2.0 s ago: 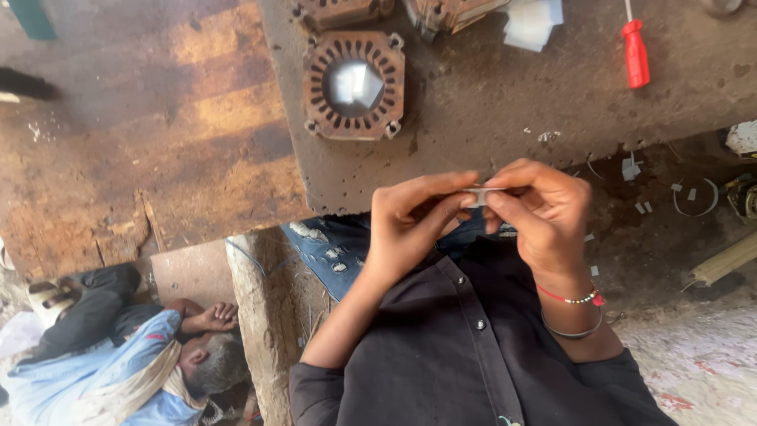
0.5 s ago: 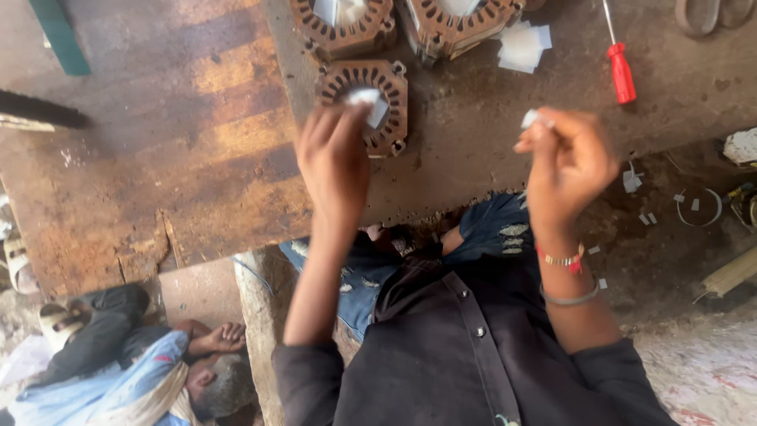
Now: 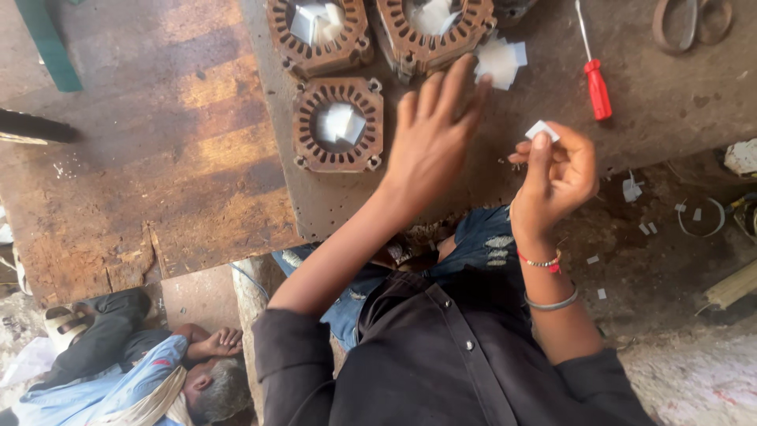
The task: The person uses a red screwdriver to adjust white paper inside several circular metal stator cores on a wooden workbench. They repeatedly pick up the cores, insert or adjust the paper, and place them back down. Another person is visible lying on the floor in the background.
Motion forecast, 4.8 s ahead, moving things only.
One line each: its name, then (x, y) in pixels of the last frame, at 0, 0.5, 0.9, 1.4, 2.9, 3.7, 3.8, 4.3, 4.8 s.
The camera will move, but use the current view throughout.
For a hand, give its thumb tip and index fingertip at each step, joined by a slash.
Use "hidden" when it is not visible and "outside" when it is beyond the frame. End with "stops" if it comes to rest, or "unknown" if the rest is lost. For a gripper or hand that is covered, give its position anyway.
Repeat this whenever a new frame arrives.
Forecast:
small folded white paper template: (541, 131) (546, 152) (462, 213) (454, 198) (470, 198) (467, 208) (469, 209) (456, 194) (511, 131)
white insulation paper piece: hidden (464, 184) (444, 197) (456, 188) (467, 199) (467, 208) (469, 209) (452, 194) (351, 108)
left hand: (446, 127)/(478, 85) (463, 234)/(459, 190) (424, 205)/(434, 187) (445, 191)/(451, 176) (448, 208)/(450, 190) (446, 209)/(443, 196) (447, 210)/(444, 197) (440, 203)/(437, 182) (331, 126)/(344, 105)
right hand: (543, 135)/(550, 127) (546, 153)/(552, 144) (473, 210)/(478, 205) (460, 198)/(467, 174) (472, 195)/(472, 184) (488, 206)/(469, 196) (495, 201)/(470, 197) (464, 193)/(459, 186) (515, 132)/(516, 125)

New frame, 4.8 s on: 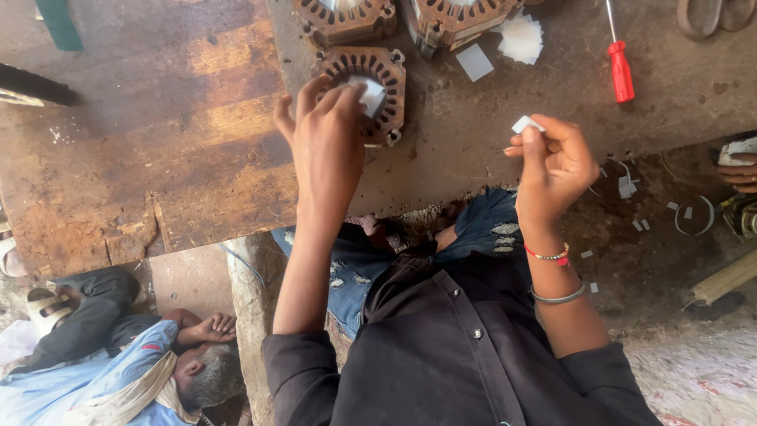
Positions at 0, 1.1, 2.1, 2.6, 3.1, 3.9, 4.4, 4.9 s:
small folded white paper template: (526, 125) (469, 202) (484, 199) (475, 203) (472, 201) (483, 203) stops
white insulation paper piece: (474, 62) (464, 202) (479, 201) (470, 204) (467, 202) (476, 205) stops
left hand: (342, 110)/(357, 88) (451, 200)/(458, 185) (462, 205)/(466, 185) (458, 207)/(462, 181) (464, 209)/(466, 192) (460, 207)/(462, 185) stops
right hand: (531, 126)/(532, 119) (480, 197)/(482, 187) (492, 193)/(489, 182) (488, 196)/(489, 189) (483, 198)/(484, 198) (487, 197)/(485, 191) (487, 197)/(487, 186) (489, 201)/(488, 194)

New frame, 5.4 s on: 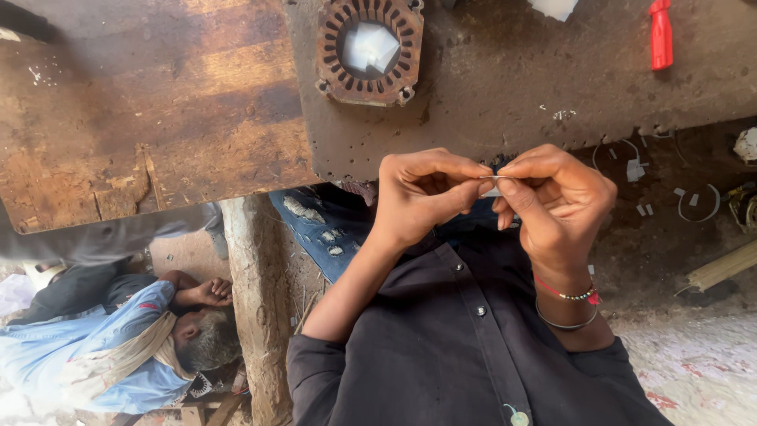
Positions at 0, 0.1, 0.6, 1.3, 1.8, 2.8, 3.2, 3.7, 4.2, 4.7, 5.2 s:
small folded white paper template: (494, 185) (495, 183) (483, 181) (492, 159) (569, 94) (570, 95) (489, 180) (500, 171) (496, 179) (501, 180) (499, 185)
white insulation paper piece: (492, 185) (492, 183) (482, 183) (485, 163) (387, 43) hidden hidden hidden hidden hidden hidden
white insulation paper piece: hidden hidden hidden hidden hidden (507, 106) (485, 166) (495, 169) (495, 179) (501, 180) (496, 185)
left hand: (477, 188)/(483, 169) (479, 186)/(483, 168) (462, 184)/(463, 167) (463, 167)/(467, 152) (376, 51)/(388, 25) (511, 169)/(508, 113) (469, 178)/(486, 157) (483, 174)/(490, 153) (477, 184)/(488, 157) (480, 183)/(482, 167) (483, 189)/(488, 173)
right hand: (508, 174)/(507, 172) (507, 172)/(508, 171) (510, 168)/(484, 168) (506, 151)/(508, 147) (578, 95)/(581, 90) (577, 97)/(581, 91) (513, 172)/(515, 166) (510, 167)/(511, 156) (511, 172)/(514, 168) (523, 181)/(504, 171) (508, 174)/(504, 179)

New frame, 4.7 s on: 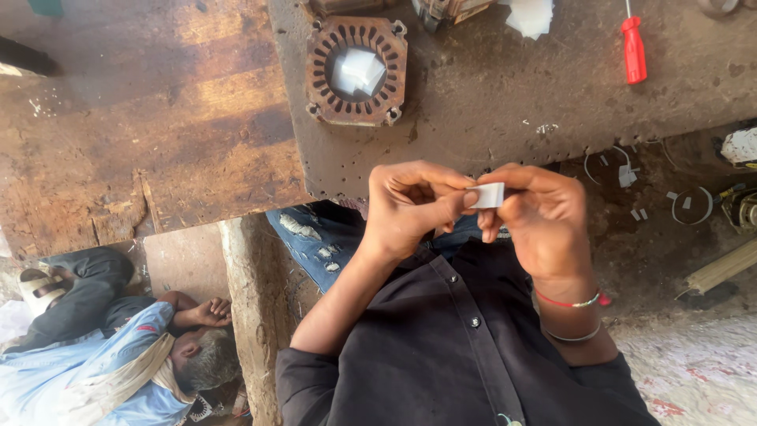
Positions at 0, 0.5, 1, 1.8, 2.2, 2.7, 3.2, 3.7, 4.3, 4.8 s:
small folded white paper template: (486, 195) (485, 200) (557, 104) (541, 113) (520, 167) (486, 182) (493, 185) (491, 192) (483, 188) (513, 124)
white insulation paper piece: (486, 195) (483, 200) (372, 57) hidden hidden hidden hidden hidden hidden hidden
white insulation paper piece: hidden hidden hidden (514, 54) (465, 174) (479, 178) (489, 186) (489, 193) (479, 191) (429, 102)
left hand: (467, 199)/(468, 183) (470, 204)/(474, 188) (358, 76)/(374, 65) (504, 103)/(500, 64) (453, 194)/(469, 173) (472, 194)/(475, 170) (471, 191)/(478, 174) (473, 198)/(479, 178) (470, 194)/(475, 175) (389, 119)/(404, 112)
right hand: (507, 196)/(488, 186) (494, 189)/(490, 193) (560, 107)/(564, 104) (547, 113)/(551, 109) (529, 163)/(535, 157) (496, 185)/(495, 168) (499, 182)/(499, 167) (497, 184)/(501, 183) (494, 181)/(492, 180) (523, 129)/(521, 124)

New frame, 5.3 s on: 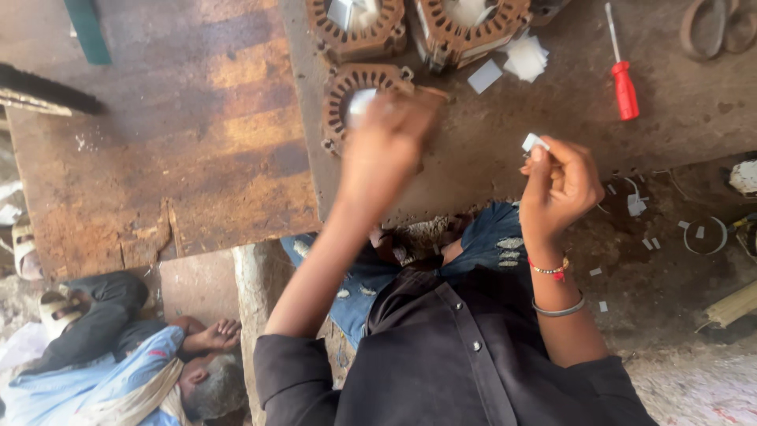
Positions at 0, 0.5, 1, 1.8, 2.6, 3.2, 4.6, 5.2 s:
small folded white paper template: (535, 143) (542, 154) (475, 222) (535, 199) (479, 203) (478, 204) (471, 215) (539, 135)
white insulation paper piece: (484, 76) (479, 155) (473, 226) (534, 204) (477, 200) (479, 198) (471, 212) (364, 100)
left hand: (415, 126)/(434, 96) (481, 216)/(464, 163) (454, 225)/(459, 210) (526, 213)/(542, 193) (457, 209)/(461, 192) (460, 209)/(461, 195) (455, 219)/(454, 205) (352, 116)/(373, 112)
right hand: (539, 145)/(544, 140) (546, 158)/(551, 152) (482, 220)/(482, 213) (535, 209)/(546, 196) (482, 203)/(482, 193) (484, 200)/(482, 188) (486, 210)/(473, 208) (538, 141)/(541, 139)

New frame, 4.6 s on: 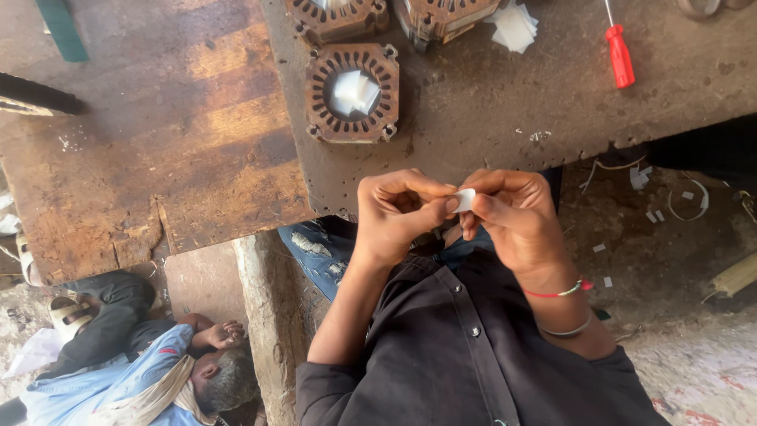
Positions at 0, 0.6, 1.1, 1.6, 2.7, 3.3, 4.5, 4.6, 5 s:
small folded white paper template: (466, 200) (534, 110) (531, 116) (529, 115) (472, 196) (488, 194) (477, 214) (476, 217) (485, 173)
white insulation paper piece: (464, 200) (347, 85) hidden hidden hidden hidden hidden hidden hidden
white insulation paper piece: hidden hidden hidden (495, 90) (467, 195) (484, 196) (474, 214) (474, 217) (464, 178)
left hand: (449, 204)/(448, 190) (336, 102)/(357, 97) (414, 109)/(453, 64) (472, 146)/(490, 107) (461, 201)/(462, 182) (461, 209)/(468, 194) (462, 219)/(462, 209) (462, 220)/(464, 210) (424, 189)/(435, 177)
right hand: (481, 193)/(468, 192) (533, 117)/(536, 114) (535, 119)/(541, 116) (537, 121)/(542, 118) (482, 193)/(480, 182) (485, 198)/(485, 180) (492, 212)/(479, 206) (485, 206)/(481, 204) (506, 169)/(506, 169)

